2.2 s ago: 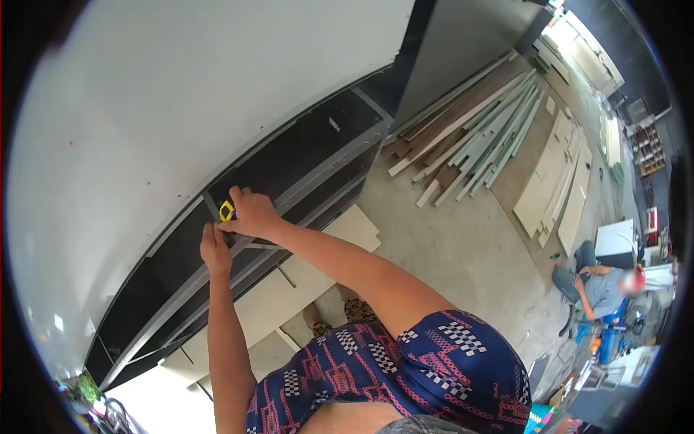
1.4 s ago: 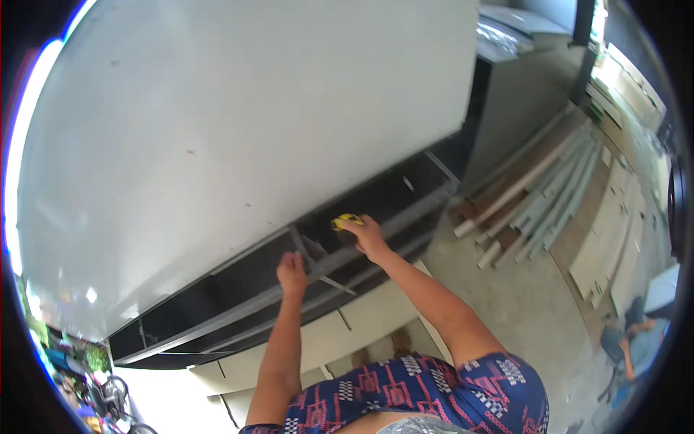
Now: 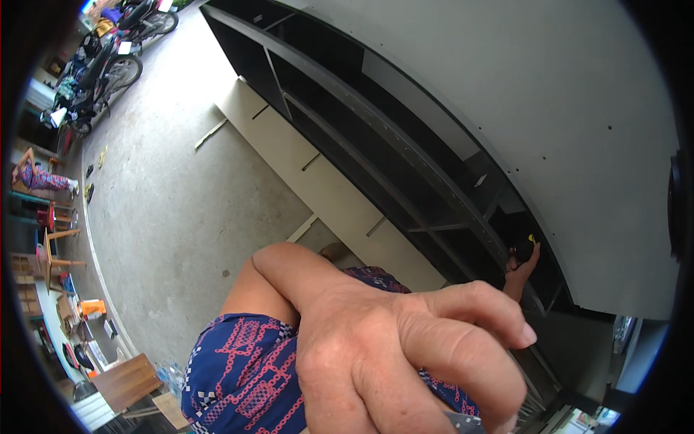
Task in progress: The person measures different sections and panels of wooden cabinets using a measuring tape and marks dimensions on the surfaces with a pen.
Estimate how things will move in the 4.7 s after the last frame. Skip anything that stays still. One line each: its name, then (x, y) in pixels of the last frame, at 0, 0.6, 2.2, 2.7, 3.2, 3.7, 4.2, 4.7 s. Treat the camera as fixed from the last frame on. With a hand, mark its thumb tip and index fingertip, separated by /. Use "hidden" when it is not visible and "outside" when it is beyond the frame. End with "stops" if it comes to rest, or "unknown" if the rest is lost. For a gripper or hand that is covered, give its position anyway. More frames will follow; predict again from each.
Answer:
yellow and black tape measure: (526, 247) (521, 248) (458, 304) (474, 312) (511, 331) (557, 323) (560, 313) (560, 316)
blue pen: hidden hidden (455, 314) (468, 319) hidden hidden hidden hidden
left hand: outside outside (455, 292)/(446, 291) (469, 282)/(462, 281) (471, 232)/(464, 227) (481, 208)/(474, 204) (476, 205)/(466, 199) (478, 210)/(468, 204)
right hand: (540, 243)/(526, 244) (535, 247)/(524, 244) (450, 301)/(465, 300) (461, 303)/(477, 304) (498, 320)/(514, 326) (546, 319)/(561, 321) (549, 309)/(563, 311) (549, 310)/(563, 311)

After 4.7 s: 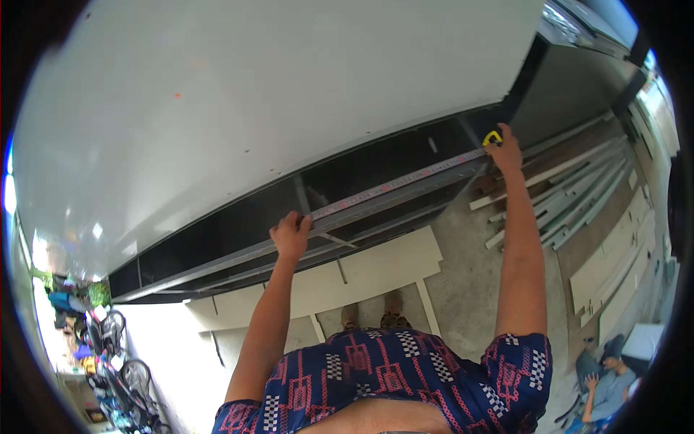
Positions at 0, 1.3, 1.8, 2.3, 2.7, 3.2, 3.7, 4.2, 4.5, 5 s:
blue pen: hidden hidden hidden hidden hidden hidden hidden hidden (522, 117) (484, 117)
right hand: (487, 144)/(499, 122) (481, 148)/(498, 123) (482, 146)/(497, 122) (482, 146)/(498, 121) (479, 146)/(497, 121) (479, 148)/(496, 121) (477, 144)/(495, 122) (481, 132)/(502, 119) (504, 110)/(515, 108) (471, 107)/(483, 120)

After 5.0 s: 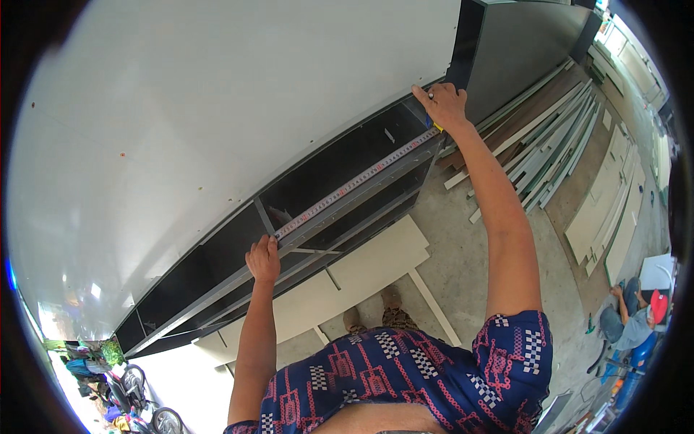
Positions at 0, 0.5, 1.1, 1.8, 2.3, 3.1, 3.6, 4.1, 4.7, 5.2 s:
yellow and black tape measure: (437, 125) (437, 132) (442, 117) (440, 115) (320, 185) (299, 195) (294, 192) (302, 182) (253, 350) (234, 375)
blue pen: (430, 95) (430, 100) (451, 81) hidden hidden hidden hidden hidden (280, 363) (257, 385)
left hand: (273, 238)/(271, 246) (272, 238)/(270, 244) (273, 238)/(271, 244) (274, 237)/(272, 244) (278, 234)/(276, 239) (272, 242)/(265, 236) (371, 402)/(367, 402) (354, 407)/(350, 404) (340, 432)/(343, 431) (312, 426)/(313, 423)
right hand: (414, 89)/(431, 99) (412, 96)/(432, 99) (435, 74)/(441, 74) (433, 119)/(446, 100) (313, 198)/(325, 168) (291, 192)/(297, 183) (286, 191)/(292, 179) (289, 169)/(295, 168) (238, 342)/(247, 346) (226, 371)/(233, 371)

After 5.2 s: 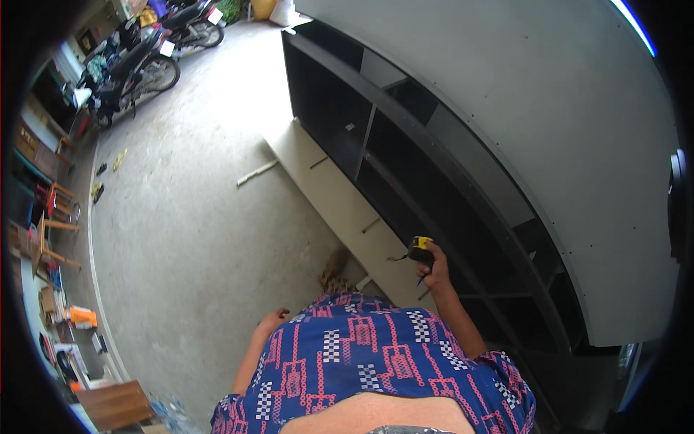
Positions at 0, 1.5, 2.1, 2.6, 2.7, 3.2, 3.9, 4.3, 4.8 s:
yellow and black tape measure: (421, 248) (444, 267) (535, 296) (562, 313) (565, 320) (579, 342) (605, 352) (605, 345) (604, 342)
left hand: (293, 316)/(289, 311) (431, 241)/(421, 244) (432, 99)/(422, 102) (417, 81)/(406, 82) (415, 84)/(404, 83) (397, 63)/(386, 65) (365, 32)/(356, 37) (362, 24)/(351, 28) (361, 22)/(350, 26)
right hand: (431, 241)/(426, 247) (436, 263)/(452, 260) (523, 287)/(540, 293) (552, 309)/(566, 314) (555, 315)/(568, 322) (568, 335)/(577, 343) (584, 349)/(592, 358) (581, 345)/(588, 353) (577, 344)/(586, 353)

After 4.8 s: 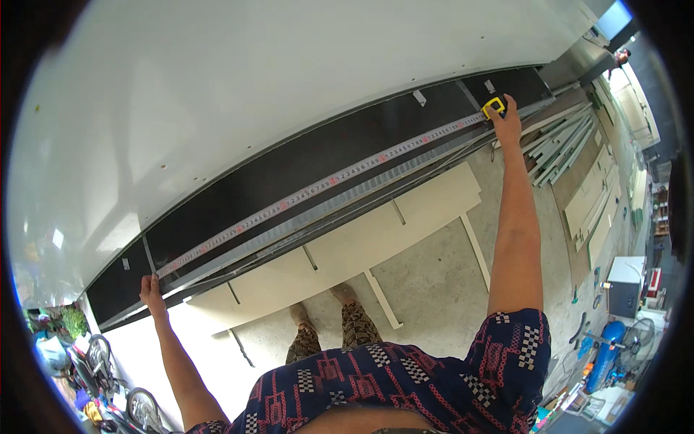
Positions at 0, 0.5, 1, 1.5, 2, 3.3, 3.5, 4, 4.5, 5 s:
yellow and black tape measure: (494, 107) (494, 108) (493, 105) (489, 104) (488, 101) (504, 105) (489, 99) (471, 97) (447, 100) (483, 101)
blue pen: hidden hidden hidden hidden hidden (529, 96) (420, 114) (198, 212) (165, 230) (166, 229)
left hand: (153, 273)/(155, 281) (162, 265)/(166, 271) (162, 262)/(167, 270) (161, 261)/(165, 269) (160, 261)/(165, 269) (160, 260)/(163, 263) (165, 254)/(168, 261) (168, 251)/(171, 258) (169, 250)/(172, 255) (168, 253)/(167, 252)
right hand: (489, 109)/(506, 95) (498, 104)/(513, 93) (500, 103)/(514, 92) (499, 101)/(514, 91) (498, 100)/(513, 89) (505, 79)/(516, 80) (430, 69)/(411, 76) (180, 213)/(186, 220) (156, 237)/(162, 235) (153, 237)/(160, 233)

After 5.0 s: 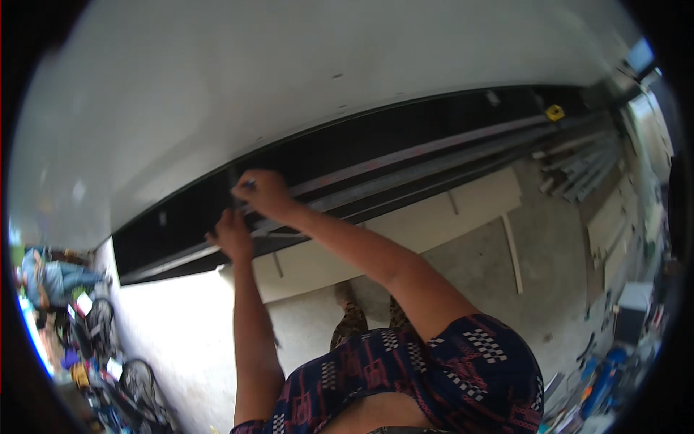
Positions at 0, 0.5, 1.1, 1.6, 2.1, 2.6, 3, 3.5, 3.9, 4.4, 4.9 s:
yellow and black tape measure: (554, 113) (552, 106) (558, 104) (553, 103) (552, 103) (542, 97) (468, 106) (324, 155) (260, 186) (253, 190) (259, 185)
blue pen: (248, 186) (520, 117) (555, 109) (552, 104) (549, 101) (539, 97) (476, 105) hidden hidden hidden hidden
left hand: (231, 218)/(226, 217) (227, 211)/(228, 214) (216, 216)/(211, 216) (213, 219)/(209, 218) (210, 220)/(209, 219) (213, 220)/(215, 225) (220, 218)/(220, 221) (231, 209)/(229, 211) (233, 207)/(232, 209) (236, 208)/(233, 206) (254, 264)/(242, 255)
right hand: (231, 194)/(238, 190) (509, 110)/(509, 103) (549, 109)/(564, 102) (541, 106)/(556, 95) (539, 108)/(554, 97) (531, 105)/(546, 93) (461, 114)/(479, 94) (319, 166)/(336, 136) (255, 199)/(268, 170) (245, 199)/(261, 175) (250, 195)/(264, 168)

